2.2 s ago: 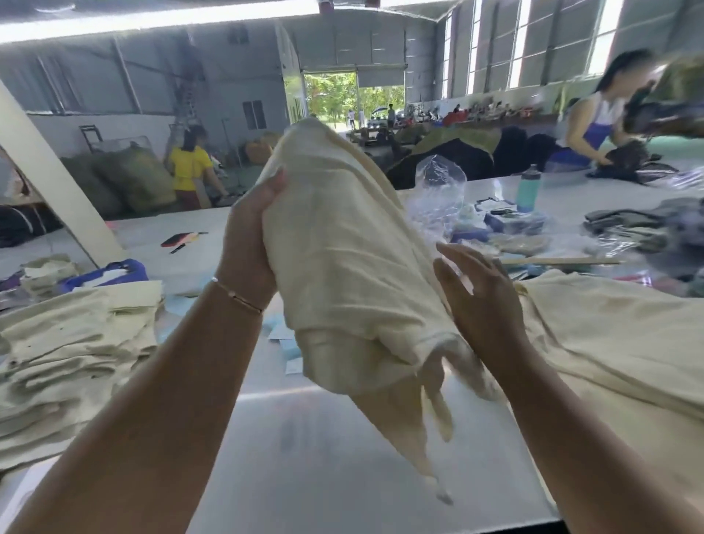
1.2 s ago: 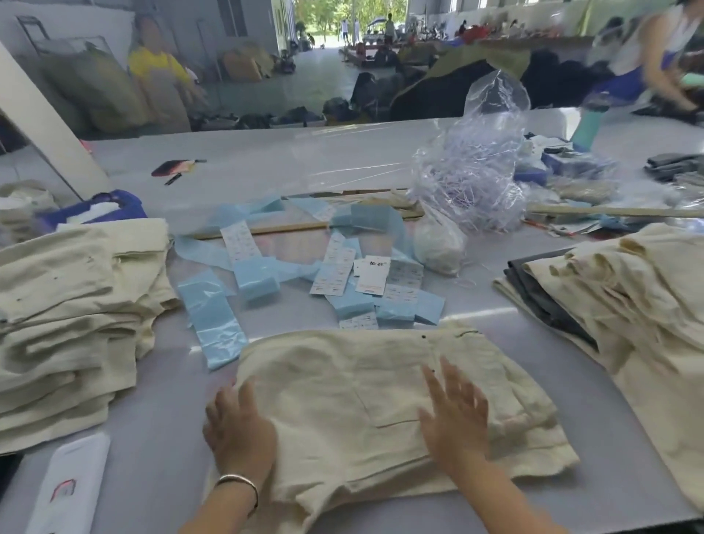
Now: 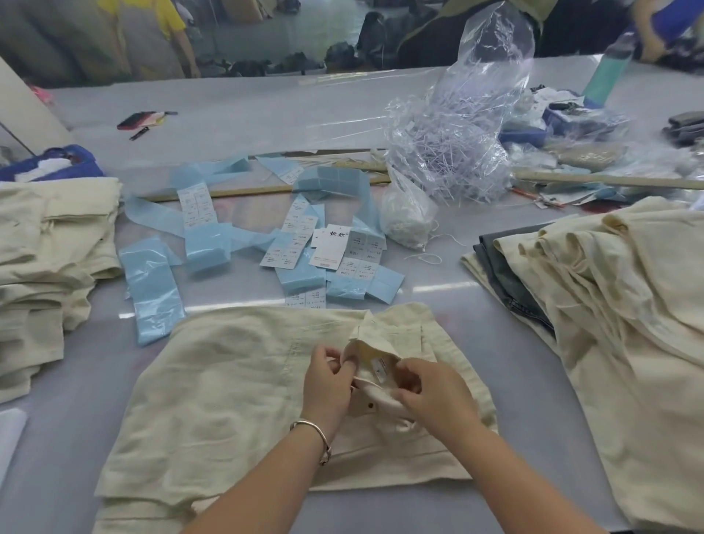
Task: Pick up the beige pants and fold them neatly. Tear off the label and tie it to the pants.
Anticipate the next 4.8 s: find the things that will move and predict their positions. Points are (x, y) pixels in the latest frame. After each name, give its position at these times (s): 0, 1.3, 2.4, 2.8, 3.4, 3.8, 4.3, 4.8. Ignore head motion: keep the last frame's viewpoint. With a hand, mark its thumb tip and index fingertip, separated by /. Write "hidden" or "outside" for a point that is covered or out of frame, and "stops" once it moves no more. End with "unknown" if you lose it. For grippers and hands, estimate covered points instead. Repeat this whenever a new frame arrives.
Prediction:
beige pants: (303, 402) (321, 406) (226, 335) stops
blue label backing strip: (201, 220) (201, 220) (201, 220) (196, 216) (200, 222) (186, 238) (193, 243) (182, 246)
small white sticker label: hidden hidden hidden hidden hidden hidden (181, 257) (168, 273)
left hand: (351, 358)/(344, 358) (375, 374)/(379, 371) (200, 265)/(177, 239) (201, 230)/(184, 232) (193, 233)/(193, 233) (181, 267)/(169, 253) (170, 269)/(160, 270) (159, 254)/(176, 254)
right hand: (393, 388)/(392, 363) (396, 361)/(381, 366) (238, 296)/(233, 294) (217, 305)/(207, 301) (221, 311)/(207, 305) (245, 272)/(235, 263) (199, 253)/(194, 256) (169, 264)/(172, 250)

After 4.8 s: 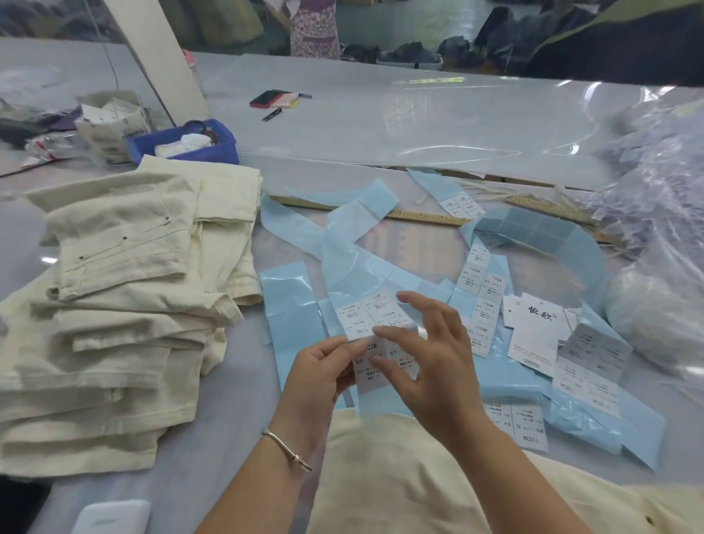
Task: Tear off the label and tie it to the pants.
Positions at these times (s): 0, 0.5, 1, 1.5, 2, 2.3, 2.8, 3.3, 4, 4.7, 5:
blue label backing strip: (365, 306) (376, 314) (364, 307) (343, 290) stops
small white sticker label: (370, 368) (373, 364) (383, 350) (492, 370) (657, 441) (700, 422) (553, 359) (512, 365) (570, 312) outside outside
white hang tag: (536, 334) (536, 334) (536, 334) (536, 334) (536, 334) (536, 334) (540, 332) (524, 328) (661, 388) outside outside
left hand: (365, 338)/(377, 334) (367, 339)/(377, 341) (357, 310)/(360, 308) (429, 327)/(426, 334) (641, 436)/(659, 449) (681, 417)/(686, 418) (549, 404)/(552, 373) (516, 410)/(512, 375) (686, 363)/(541, 305) outside outside
right hand: (374, 353)/(378, 330) (386, 349)/(387, 341) (393, 349)/(400, 348) (528, 348)/(519, 351) (685, 421)/(676, 425) outside (568, 360)/(565, 345) (528, 366)/(537, 348) outside outside outside

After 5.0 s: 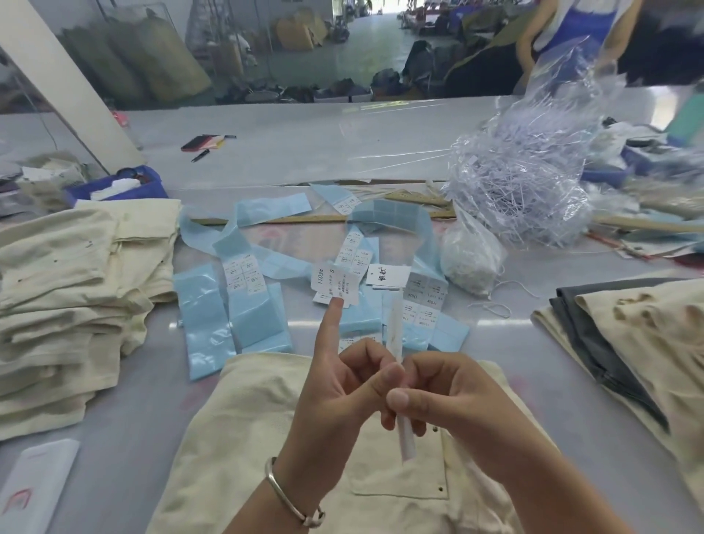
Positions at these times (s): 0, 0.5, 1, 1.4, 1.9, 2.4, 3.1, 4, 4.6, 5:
small white sticker label: (334, 282) (326, 288) (334, 286) (336, 277) (326, 242) (342, 234) (318, 245) (344, 271) (323, 277) (332, 275)
white hang tag: (400, 377) (401, 384) (412, 379) (400, 362) (437, 319) (435, 336) (387, 315) (404, 386) (393, 400) (408, 392)
white hang tag: hidden (392, 382) (388, 379) (385, 361) (376, 289) (384, 275) stops
left hand: (416, 374)/(345, 282) (397, 381)/(332, 285) (389, 374)/(343, 292) (398, 348)/(339, 280) (368, 283)/(327, 245) (368, 269)/(339, 236) (377, 312)/(323, 251) (433, 361)/(349, 274) (426, 376)/(336, 286) (417, 361)/(344, 282)
right hand: (386, 402)/(402, 410) (386, 386)/(394, 410) (399, 376)/(391, 401) (390, 359)/(382, 375) (447, 324)/(450, 319) (448, 323)/(451, 326) (393, 321)/(400, 290) (394, 394)/(414, 378) (413, 398)/(401, 391) (401, 392)/(421, 369)

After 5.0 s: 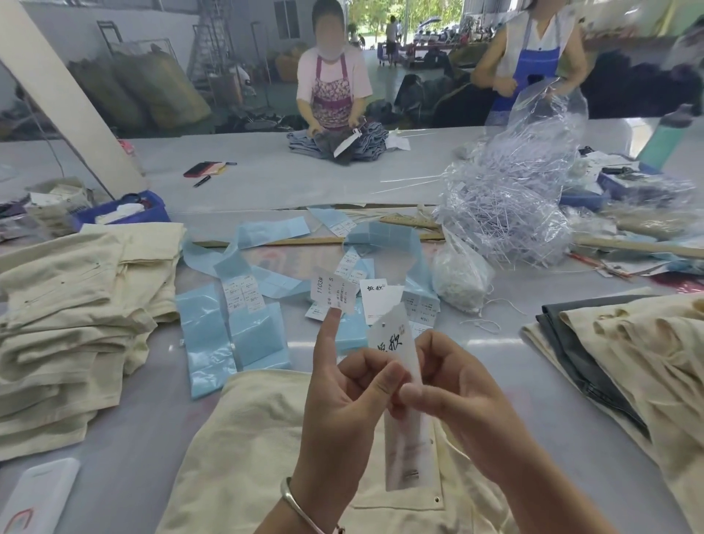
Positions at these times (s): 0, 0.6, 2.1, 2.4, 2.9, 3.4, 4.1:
small white sticker label: (333, 292) (389, 325) (407, 335) (400, 334) (417, 321) (411, 327) (420, 330)
white hang tag: (401, 399) (412, 363) (401, 343) (407, 345) (410, 338) (405, 345) (408, 343)
left hand: (408, 366)/(343, 298) (386, 345)/(385, 335) (424, 363)/(391, 337) (423, 362)/(388, 339) (431, 361)/(357, 291) (415, 373)/(417, 348) (418, 357)/(418, 345)
right hand: (395, 392)/(413, 375) (409, 397)/(402, 312) (407, 375)/(407, 301) (400, 355)/(406, 303) (416, 324)/(417, 296) (404, 346)/(407, 305) (403, 346)/(409, 298)

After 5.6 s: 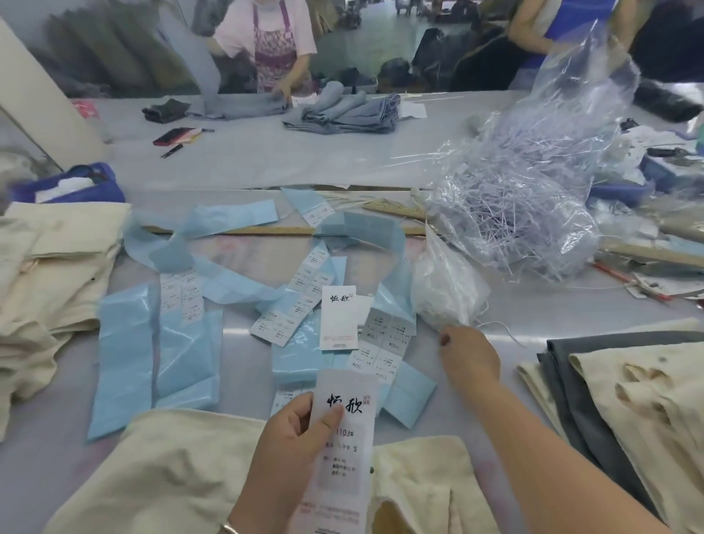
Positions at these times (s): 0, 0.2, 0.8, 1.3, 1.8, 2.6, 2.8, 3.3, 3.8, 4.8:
beige pants: (259, 484) (259, 484) (259, 484) (259, 484) (259, 484) (259, 484) outside outside outside outside
small white sticker label: (342, 449) (348, 448) (302, 508) outside hidden hidden hidden hidden hidden hidden
white hang tag: (339, 455) (345, 452) (319, 479) outside (305, 521) outside outside outside (534, 506) (534, 506)
thin white tag string: hidden (459, 324) (337, 414) (263, 493) outside outside outside outside (443, 481) (439, 486)
left hand: (342, 410)/(351, 403) (350, 402)/(357, 401) (306, 420)/(315, 435) (236, 509)/(260, 510) outside outside outside/(362, 528) outside/(410, 466) (435, 473)/(430, 471) (418, 466)/(419, 464)
right hand: (456, 347)/(443, 345) (454, 350)/(448, 341) (345, 428)/(338, 435) (270, 482)/(269, 498) outside outside outside outside (450, 487)/(448, 487) (437, 465)/(434, 483)

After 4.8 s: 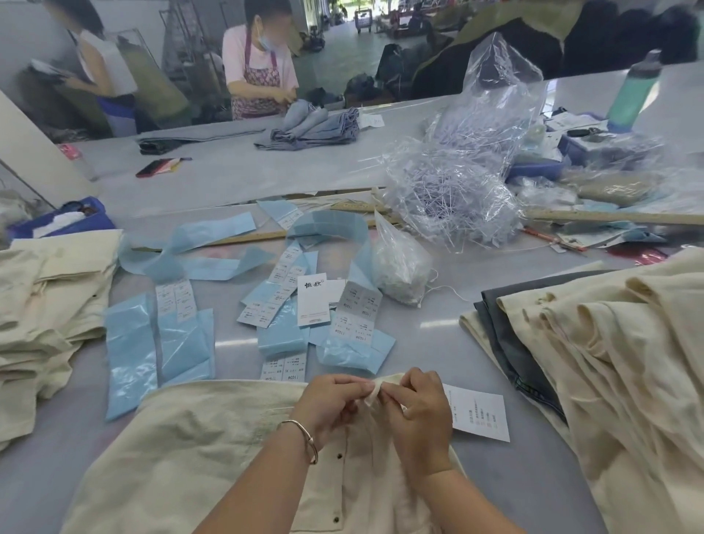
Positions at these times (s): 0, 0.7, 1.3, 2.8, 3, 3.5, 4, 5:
beige pants: (269, 462) (279, 453) (279, 453) (279, 453) (279, 453) (279, 453) (236, 513) outside
white hang tag: (471, 412) (444, 418) (452, 388) (429, 390) (429, 390) (421, 393) (429, 396) hidden
thin white tag string: (391, 401) (401, 387) (402, 389) (418, 385) (418, 387) (414, 398) hidden hidden
left hand: (375, 390)/(377, 389) (386, 352)/(386, 355) (391, 366)/(391, 374) (414, 379)/(413, 383) (414, 383)/(412, 387) (416, 398)/(405, 389) (228, 430)/(232, 427) outside/(206, 469)
right hand: (388, 385)/(386, 397) (431, 397)/(427, 391) (409, 401)/(408, 392) (420, 383)/(423, 373) (418, 385)/(422, 366) (413, 399)/(415, 372) (338, 448)/(348, 406) outside/(469, 515)

